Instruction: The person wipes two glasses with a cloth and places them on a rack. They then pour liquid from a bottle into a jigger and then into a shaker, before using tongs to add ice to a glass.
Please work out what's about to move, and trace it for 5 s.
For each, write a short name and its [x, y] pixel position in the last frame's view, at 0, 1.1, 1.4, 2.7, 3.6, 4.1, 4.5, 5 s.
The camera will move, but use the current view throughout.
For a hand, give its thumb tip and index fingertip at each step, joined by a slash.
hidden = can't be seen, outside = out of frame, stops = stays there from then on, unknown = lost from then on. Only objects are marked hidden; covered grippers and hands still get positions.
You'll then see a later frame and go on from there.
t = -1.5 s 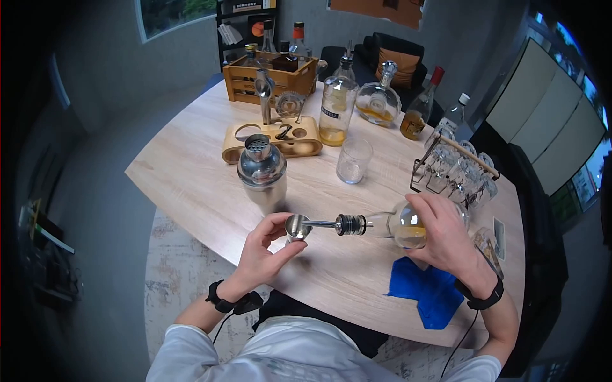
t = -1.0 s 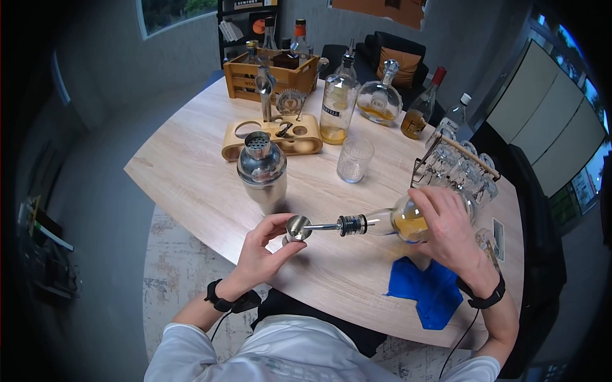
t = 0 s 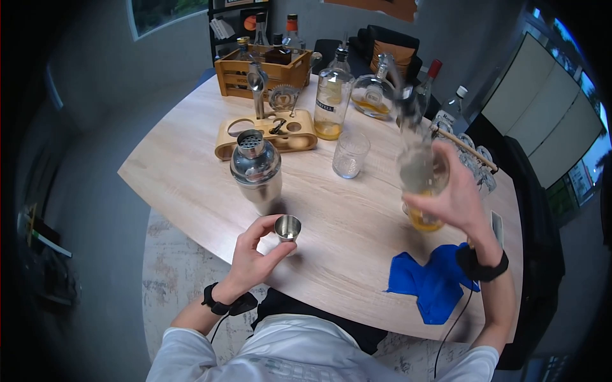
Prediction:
clear liquor bottle with pour spout and cream label: [421, 172] [377, 109] stops
steel jigger: [288, 230] [198, 179] [206, 139] [231, 129] [197, 184] [200, 184] [234, 172] [272, 160]
left hand: [292, 247]/[286, 219] [204, 189]/[189, 161] [205, 148]/[201, 122] [224, 139]/[241, 112] [190, 187]/[181, 151] [201, 185]/[191, 168] [231, 169]/[227, 153] [262, 154]/[270, 145]
right hand: [409, 197]/[427, 145] [365, 102]/[397, 95] [362, 109]/[393, 97] [380, 130]/[403, 112] [381, 178]/[379, 173] [373, 241]/[365, 228] [384, 230]/[382, 218] [405, 211]/[415, 195]

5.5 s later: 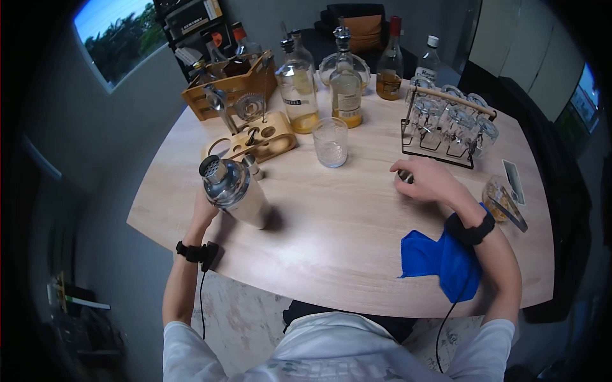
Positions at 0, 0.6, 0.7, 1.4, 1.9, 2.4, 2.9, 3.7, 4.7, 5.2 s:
steel cocktail shaker: [234, 191] [229, 194] [227, 193] [221, 205] [238, 201] [477, 129] [526, 108] [510, 93] [499, 120] [501, 95]
small steel shaker cap: [405, 176] [193, 162] [194, 167] [191, 191] [221, 99] [510, 6] hidden [568, 67] [539, 39] [552, 66]
left hand: [226, 184]/[225, 172] [240, 208]/[219, 172] [244, 205]/[221, 170] [251, 209]/[231, 174] [286, 200]/[268, 137] [275, 136]/[298, 147] [307, 147]/[315, 157] [314, 170]/[314, 180] [321, 175]/[317, 188] [322, 175]/[320, 186]
right hand: [400, 183]/[398, 171] [202, 167]/[210, 143] [203, 170]/[212, 149] [214, 198]/[194, 160] [276, 222]/[287, 106] [515, 149]/[445, 77] [530, 139]/[550, 101] [508, 117]/[544, 99] [546, 130]/[508, 86] [508, 108]/[531, 87]

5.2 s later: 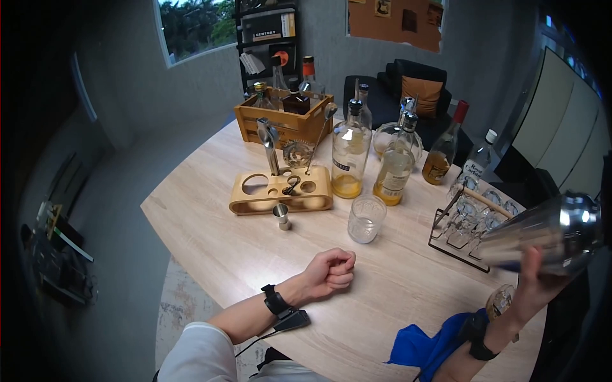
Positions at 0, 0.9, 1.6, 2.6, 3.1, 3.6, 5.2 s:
steel cocktail shaker: [540, 239] [527, 250] [528, 243] [534, 239] [526, 245] [511, 256] [514, 237]
small steel shaker cap: [595, 216] [593, 186] [591, 208] [588, 221] [592, 196] [585, 192] [580, 186]
right hand: [541, 255]/[569, 230] [557, 280]/[554, 225] [525, 274]/[549, 240] [514, 269]/[549, 242] [528, 277]/[547, 241] [548, 287]/[540, 222] [519, 268]/[544, 226]

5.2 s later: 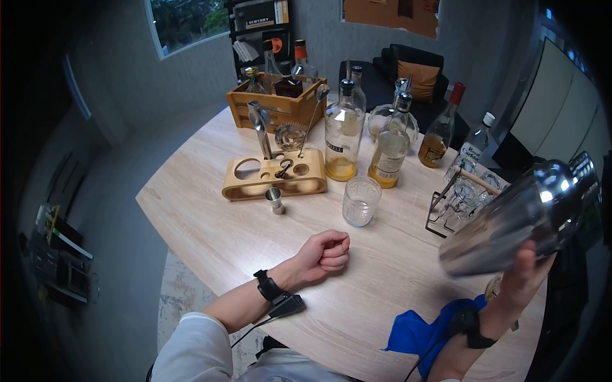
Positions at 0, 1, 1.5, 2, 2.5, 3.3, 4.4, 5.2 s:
steel cocktail shaker: [514, 220] [521, 220] [509, 231] [507, 243] [499, 247] [509, 206] [395, 268] [389, 279]
small steel shaker cap: [582, 169] [581, 196] [579, 168] [581, 172] [577, 164] [548, 168] [475, 258] [464, 268]
left hand: [344, 235]/[341, 247] [343, 234]/[342, 247] [344, 234]/[341, 247] [343, 233]/[341, 247] [342, 233]/[341, 246] [343, 233]/[340, 246] [390, 320]/[389, 244] [378, 324]/[384, 250]
right hand: [521, 252]/[546, 210] [501, 257]/[546, 207] [508, 267]/[535, 217] [521, 294]/[530, 231] [533, 282]/[529, 218] [492, 234]/[548, 199] [449, 303]/[476, 218] [443, 290]/[455, 254]

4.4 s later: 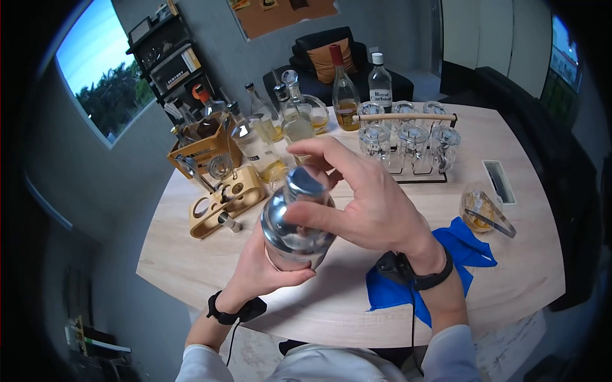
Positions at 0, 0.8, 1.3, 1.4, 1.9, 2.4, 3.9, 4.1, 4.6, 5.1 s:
steel cocktail shaker: [296, 227] [297, 242] [295, 240] [296, 238] [253, 222] [235, 197] [228, 194] [233, 193] [258, 231] [250, 234]
small steel shaker cap: [305, 183] [316, 210] [311, 203] [314, 203] [348, 159] [345, 171] [332, 171] [321, 161] [274, 209] [245, 212]
left hand: [310, 274]/[288, 210] [306, 281]/[284, 217] [305, 276]/[283, 216] [304, 279]/[284, 219] [264, 245]/[240, 199] [240, 216]/[229, 174] [226, 212]/[230, 169] [238, 219]/[220, 173] [271, 264]/[247, 203] [271, 267]/[246, 210]
right hand: [288, 231]/[296, 151] [284, 223]/[308, 190] [279, 213]/[309, 190] [284, 208]/[312, 195] [326, 160]/[329, 155] [317, 173]/[328, 162] [314, 174]/[329, 154] [318, 172]/[326, 140] [298, 214]/[281, 178] [275, 225]/[252, 174]

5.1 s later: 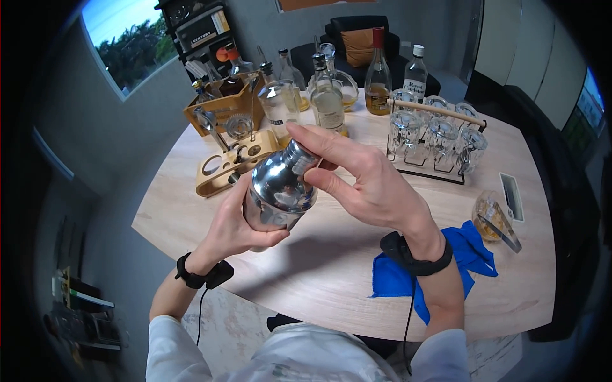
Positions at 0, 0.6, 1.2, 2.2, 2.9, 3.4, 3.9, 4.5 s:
steel cocktail shaker: [279, 191] [188, 191] [187, 200] [195, 202] stops
small steel shaker cap: [302, 154] [159, 158] [161, 177] [168, 180] stops
textured clear glass tumbler: [311, 161] [311, 161] [309, 162] [343, 201] stops
metal ice tongs: [499, 227] [499, 227] [499, 227] [499, 227] [498, 221] [495, 219] [500, 218] [502, 213]
left hand: [285, 234]/[269, 170] [207, 209]/[188, 183] [203, 210]/[185, 195] [187, 237]/[179, 226] [258, 182]/[267, 190] [296, 176]/[299, 188] stops
right hand: [307, 186]/[293, 127] [312, 163]/[327, 113] [298, 170]/[313, 124] [357, 223]/[365, 165] [496, 236]/[510, 224] [494, 234]/[508, 223] [499, 230]/[512, 222] [499, 216]/[509, 224]

